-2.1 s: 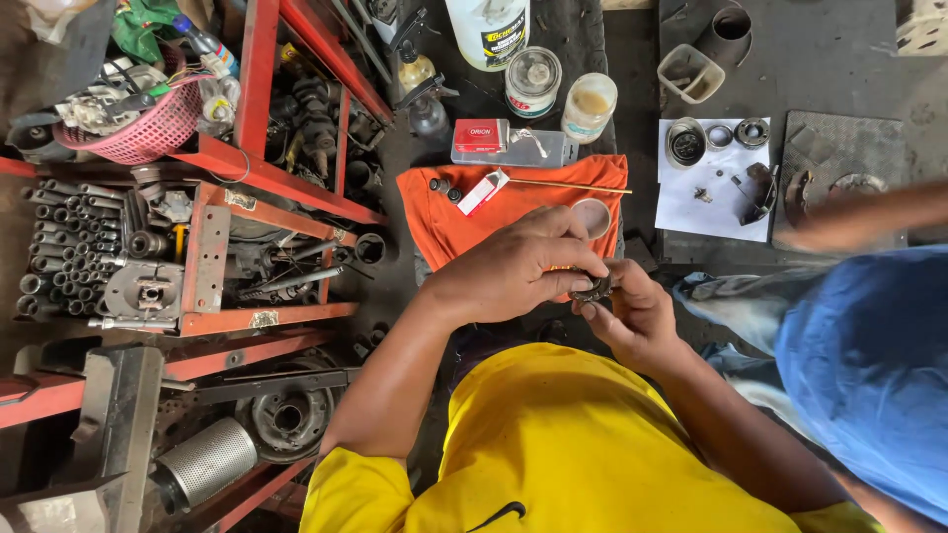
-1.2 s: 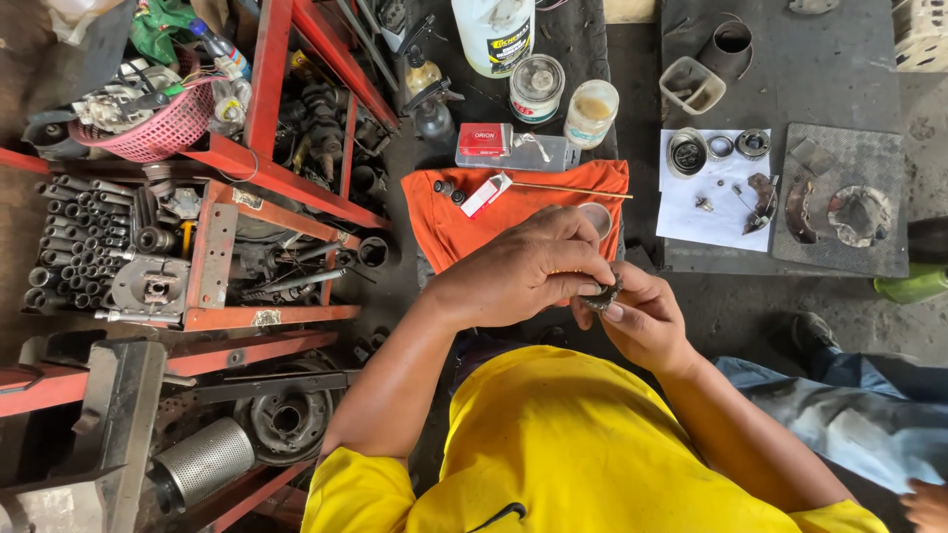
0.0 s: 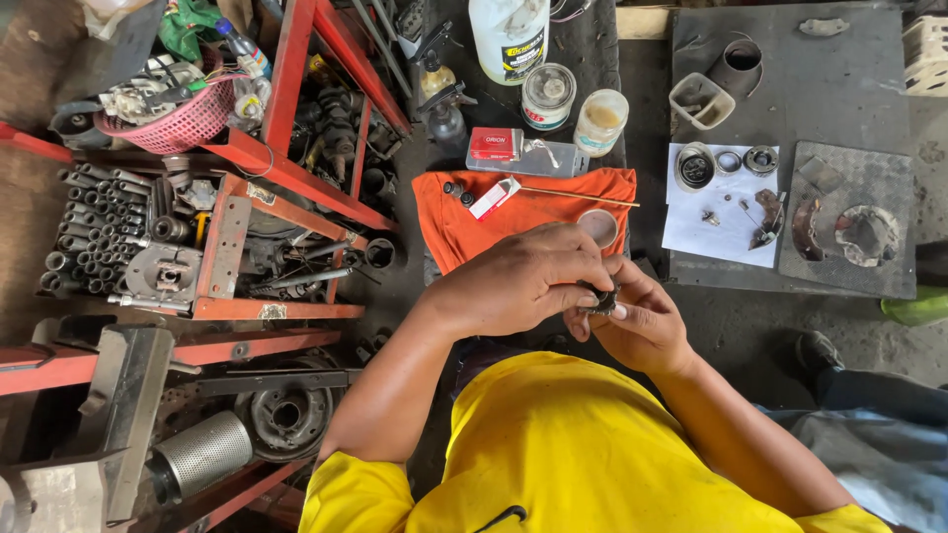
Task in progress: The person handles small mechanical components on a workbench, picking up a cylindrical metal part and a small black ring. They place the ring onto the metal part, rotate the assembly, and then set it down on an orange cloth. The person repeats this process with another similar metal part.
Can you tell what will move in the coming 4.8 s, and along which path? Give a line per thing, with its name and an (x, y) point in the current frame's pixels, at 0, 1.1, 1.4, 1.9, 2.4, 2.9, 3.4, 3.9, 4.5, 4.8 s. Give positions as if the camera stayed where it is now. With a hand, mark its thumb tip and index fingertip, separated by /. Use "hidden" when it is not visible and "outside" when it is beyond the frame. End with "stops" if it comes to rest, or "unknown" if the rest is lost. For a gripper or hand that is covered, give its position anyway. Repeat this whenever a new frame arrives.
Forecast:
cylindrical metal part with toothed wheel: (600, 301) (590, 283) (593, 283) (595, 285) (604, 295) (611, 294) (612, 294) (611, 296) (621, 295) (658, 300)
left hand: (596, 301)/(615, 292) (589, 279)/(600, 274) (592, 279)/(604, 277) (596, 279)/(606, 275) (602, 291)/(613, 285) (609, 292)/(618, 286) (608, 293)/(618, 287) (610, 290)/(621, 287) (620, 291)/(630, 286) (662, 303)/(669, 294)
right hand: (612, 311)/(593, 282) (603, 290)/(584, 266) (616, 285)/(575, 283) (618, 291)/(580, 280) (624, 298)/(588, 278) (637, 281)/(606, 340) (629, 282)/(584, 321) (643, 271)/(595, 341) (644, 279)/(609, 312) (679, 295)/(632, 320)

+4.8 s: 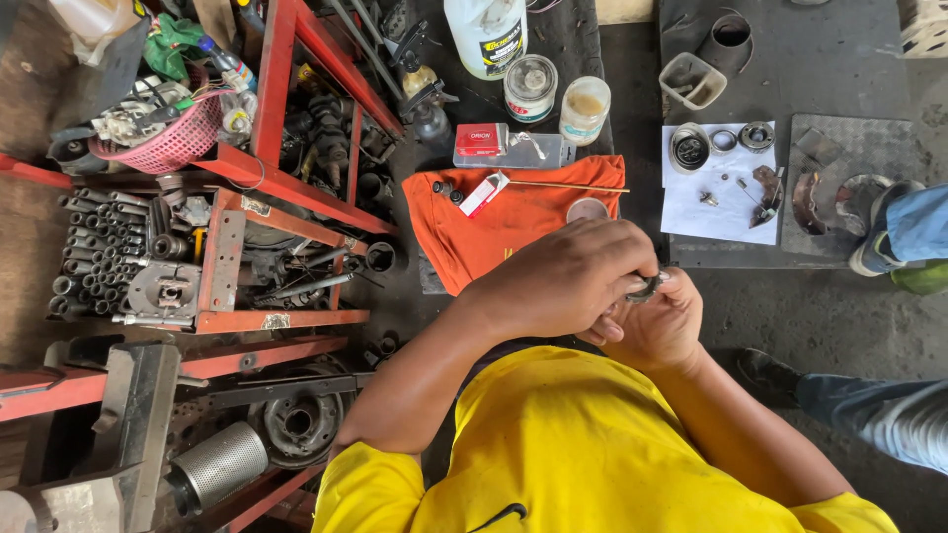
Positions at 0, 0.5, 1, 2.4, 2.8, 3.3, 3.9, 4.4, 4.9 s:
cylindrical metal part with toothed wheel: (641, 287) (659, 295) (599, 253) (486, 240) (492, 238) (522, 248) (487, 235) (491, 242) (477, 235)
left hand: (643, 290)/(649, 280) (660, 295)/(671, 283) (590, 264)/(594, 240) (480, 223)/(487, 222) (479, 230)/(484, 217) (502, 249)/(509, 227) (492, 258)/(495, 222) (486, 259)/(491, 226) (476, 249)/(477, 211)
right hand: (665, 281)/(619, 308) (681, 287)/(629, 309) (623, 255)/(561, 303) (498, 260)/(496, 247) (504, 267)/(509, 220) (548, 260)/(517, 249) (504, 276)/(509, 266) (491, 281)/(494, 271) (502, 268)/(523, 241)

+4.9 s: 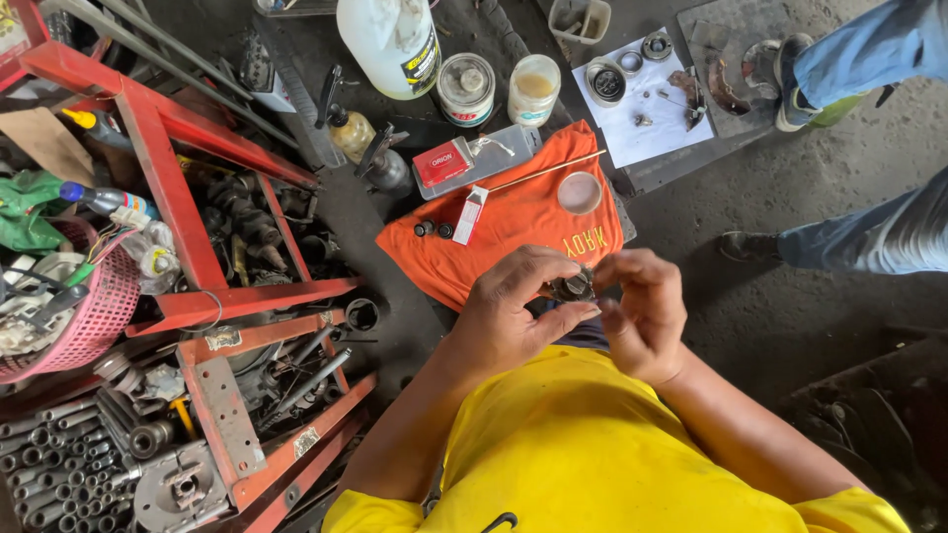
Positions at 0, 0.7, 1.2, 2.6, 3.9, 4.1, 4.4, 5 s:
cylindrical metal part with toothed wheel: (573, 286) (562, 292) (561, 296) (560, 287) (467, 271) (462, 276) (456, 275) (454, 260)
left hand: (592, 304)/(578, 266) (576, 293)/(567, 264) (570, 292)/(566, 272) (562, 288)/(556, 265) (491, 279)/(466, 262) (491, 273)/(469, 271) (463, 255)/(454, 269) (453, 244)/(447, 254)
right hand: (609, 304)/(619, 268) (569, 279)/(570, 275) (572, 282)/(571, 298) (560, 291)/(563, 280) (595, 300)/(593, 287) (590, 337)/(582, 324) (610, 327)/(603, 308) (616, 335)/(607, 324)

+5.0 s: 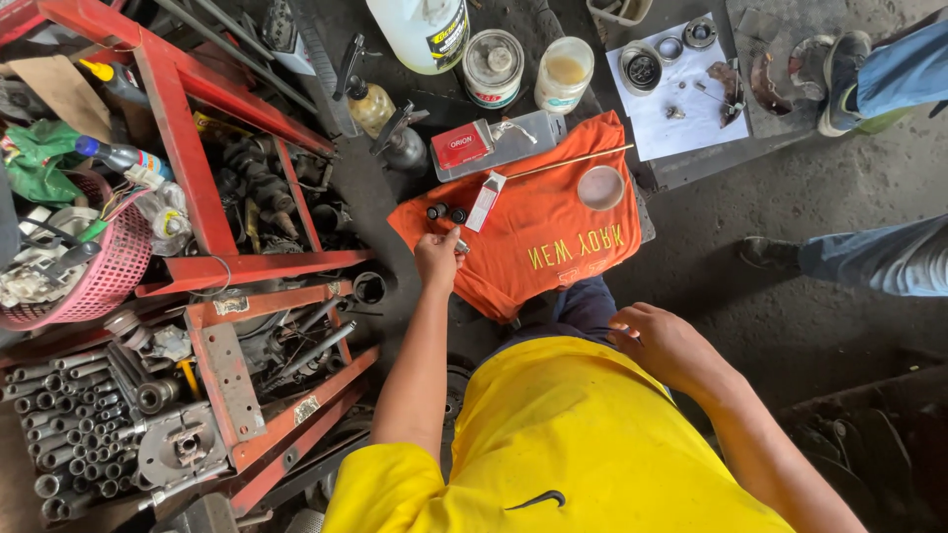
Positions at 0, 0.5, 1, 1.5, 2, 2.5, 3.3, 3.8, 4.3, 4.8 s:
cylindrical metal part with toothed wheel: (459, 246) (454, 237) (454, 243) (454, 243) (454, 243) (454, 243) (454, 243) (454, 243) (455, 256) (456, 269)
small red and white carton: (484, 201) (484, 201) (497, 184) (572, 178) (587, 215) (554, 260) (542, 240) (493, 199) (492, 210) (492, 210)
small black rubber ring: hidden hidden hidden hidden hidden hidden (553, 228) (585, 232) (550, 240) (551, 241)
left hand: (459, 230)/(453, 239) (464, 228)/(443, 235) (496, 202)/(483, 195) (559, 211)/(549, 186) (578, 246)/(565, 229) (551, 282)/(541, 264) (556, 249)/(538, 238) (510, 221)/(474, 208) (462, 275)/(455, 242) (460, 249)/(455, 240)
right hand: (614, 340)/(607, 327) (592, 329)/(605, 341) (638, 264)/(623, 253) (599, 205)/(593, 188) (587, 236)/(581, 244) (572, 256)/(562, 255) (555, 220)/(556, 213) (580, 220)/(575, 220) (549, 233)/(544, 232) (574, 226)/(582, 230)

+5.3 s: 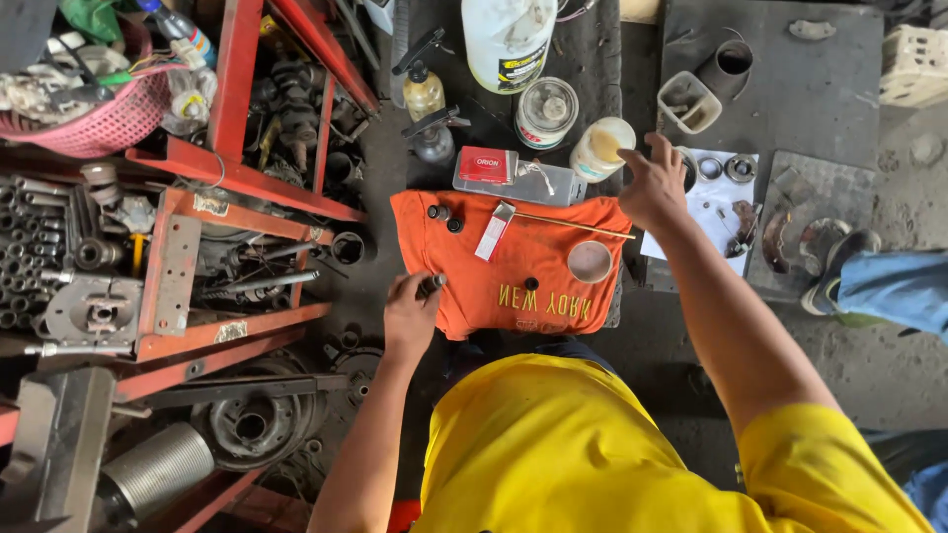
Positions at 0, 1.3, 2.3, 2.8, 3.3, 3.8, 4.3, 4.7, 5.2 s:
cylindrical metal part with toothed wheel: (431, 284) (517, 264) (510, 295) (517, 293) (492, 315) (479, 317) (493, 298) (493, 301) (490, 313)
left hand: (437, 288)/(426, 275) (529, 290)/(516, 267) (533, 311)/(503, 283) (523, 311)/(516, 295) (498, 334)/(491, 318) (468, 336)/(480, 319) (482, 318)/(492, 297) (488, 324)/(486, 297) (500, 341)/(488, 314)
right hand: (629, 186)/(622, 154) (621, 258)/(607, 222) (553, 303)/(508, 280) (554, 301)/(531, 285) (612, 186)/(609, 139) (608, 174)/(616, 138) (536, 342)/(507, 288) (540, 336)/(499, 298) (526, 353)/(495, 308)

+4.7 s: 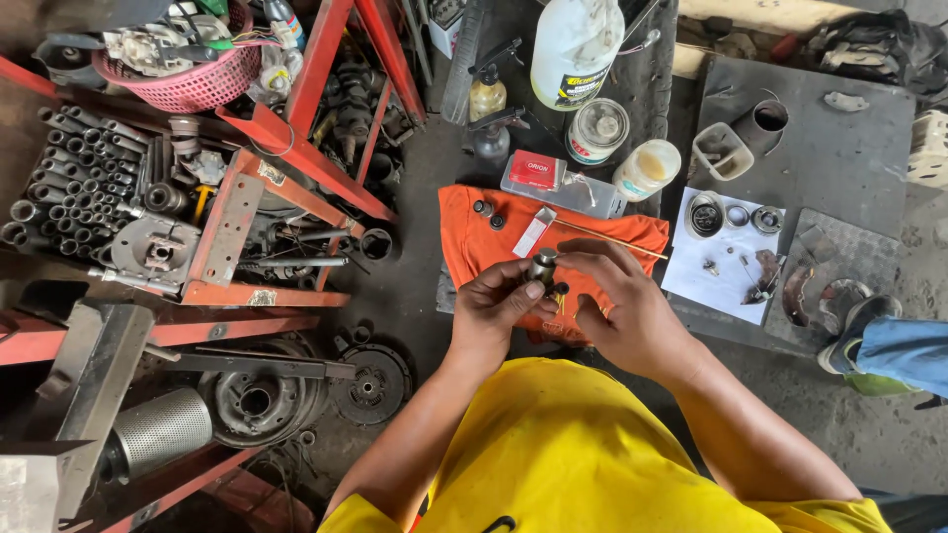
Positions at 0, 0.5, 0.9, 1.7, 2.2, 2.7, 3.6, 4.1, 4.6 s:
cylindrical metal part with toothed wheel: (542, 268) (540, 276) (554, 292) (537, 293) (547, 290) (544, 275) (557, 276) (529, 281) (487, 305)
left hand: (536, 287)/(535, 265) (548, 301)/(537, 277) (556, 313)/(548, 283) (535, 304)/(533, 279) (543, 304)/(538, 284) (544, 287)/(539, 264) (565, 296)/(557, 273) (521, 292)/(525, 281) (480, 312)/(486, 295)
right hand: (588, 299)/(557, 253) (572, 313)/(550, 264) (584, 314)/(553, 272) (587, 286)/(551, 289) (585, 269)/(561, 271) (584, 280)/(549, 248) (593, 285)/(567, 251) (580, 289)/(569, 272) (560, 292)/(566, 272)

